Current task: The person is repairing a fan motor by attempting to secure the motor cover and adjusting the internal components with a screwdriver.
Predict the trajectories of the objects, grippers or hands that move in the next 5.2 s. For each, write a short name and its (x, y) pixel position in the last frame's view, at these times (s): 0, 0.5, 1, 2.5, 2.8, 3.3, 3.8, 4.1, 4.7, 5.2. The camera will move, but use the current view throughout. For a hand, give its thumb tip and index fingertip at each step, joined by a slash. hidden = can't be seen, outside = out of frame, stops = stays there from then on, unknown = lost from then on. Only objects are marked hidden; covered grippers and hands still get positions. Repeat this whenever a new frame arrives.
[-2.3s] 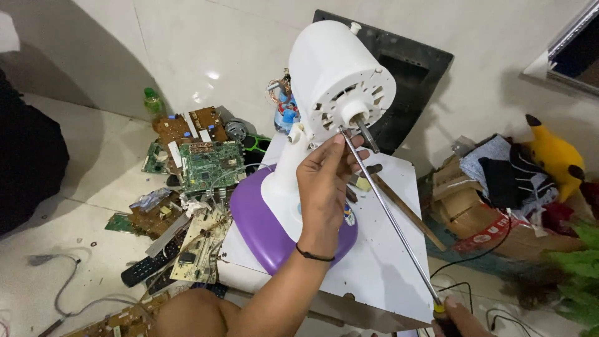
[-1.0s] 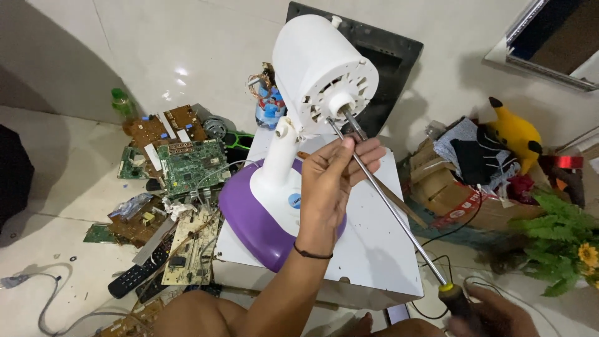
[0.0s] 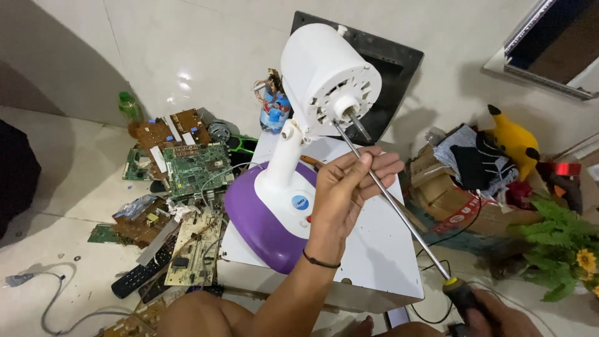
left hand: (367, 158)/(379, 150) (371, 164)/(382, 159) (375, 166)/(384, 165) (381, 169)/(388, 168) (382, 170)/(391, 171) (377, 165)/(390, 167) (270, 102)/(271, 87) (289, 97)/(279, 85) stops
right hand: (475, 319)/(470, 295) (456, 310)/(477, 284) (450, 308)/(469, 283) (460, 304)/(467, 282) (416, 323)/(475, 277) (457, 316)/(461, 291) (451, 302)/(453, 275) (467, 290)/(462, 284) (457, 306)/(473, 285) (457, 292)/(475, 269)

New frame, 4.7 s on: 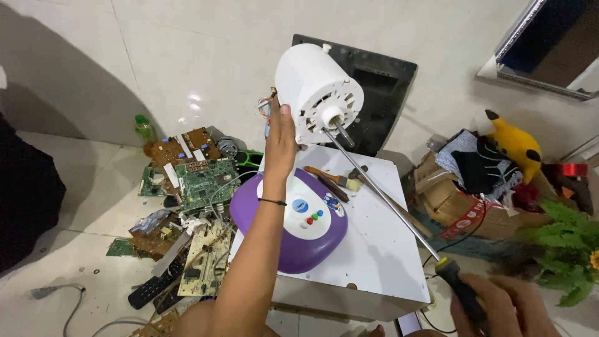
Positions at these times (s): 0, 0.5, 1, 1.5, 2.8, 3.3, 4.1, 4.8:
left hand: (286, 109)/(275, 98) (286, 111)/(277, 100) (281, 125)/(281, 109) (282, 130)/(283, 113) (300, 152)/(286, 117) (303, 154)/(289, 120) (311, 156)/(290, 123) (312, 154)/(289, 123)
right hand: (458, 304)/(471, 282) (455, 288)/(471, 265) (441, 296)/(470, 269) (454, 287)/(471, 264) (451, 281)/(454, 280) (462, 295)/(474, 266) (443, 304)/(471, 254) (455, 298)/(464, 273)

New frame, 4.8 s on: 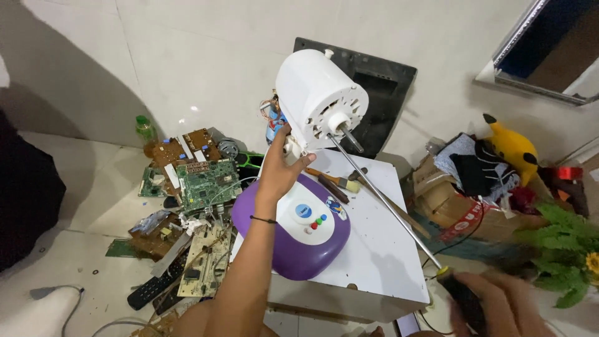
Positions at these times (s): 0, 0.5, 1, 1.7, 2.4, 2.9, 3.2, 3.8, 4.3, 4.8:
long screwdriver with black and yellow handle: (406, 227) (398, 228) (401, 226) (406, 222) (414, 221) (415, 221) stops
right hand: (455, 301)/(465, 278) (417, 312)/(458, 255) (448, 280)/(437, 265) (446, 288)/(448, 255) (456, 280)/(464, 250) (474, 285)/(471, 265) (471, 298)/(479, 261) (479, 292)/(487, 266) (469, 295)/(478, 257) (476, 282)/(475, 248)

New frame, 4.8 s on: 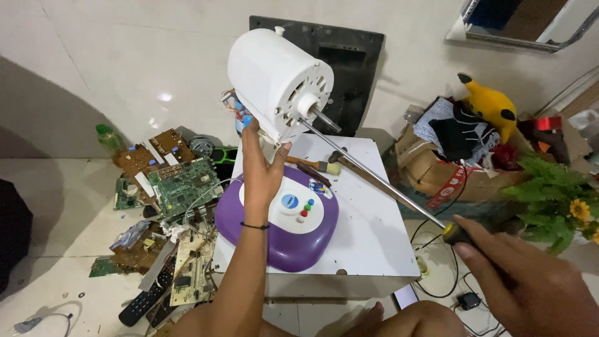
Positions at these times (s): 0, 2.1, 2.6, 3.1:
white and purple table fan: (273, 147) (272, 153) (260, 158) (152, 214)
left hand: (288, 144)/(260, 118) (284, 146)/(262, 128) (269, 152)/(252, 137) (169, 195)/(122, 180)

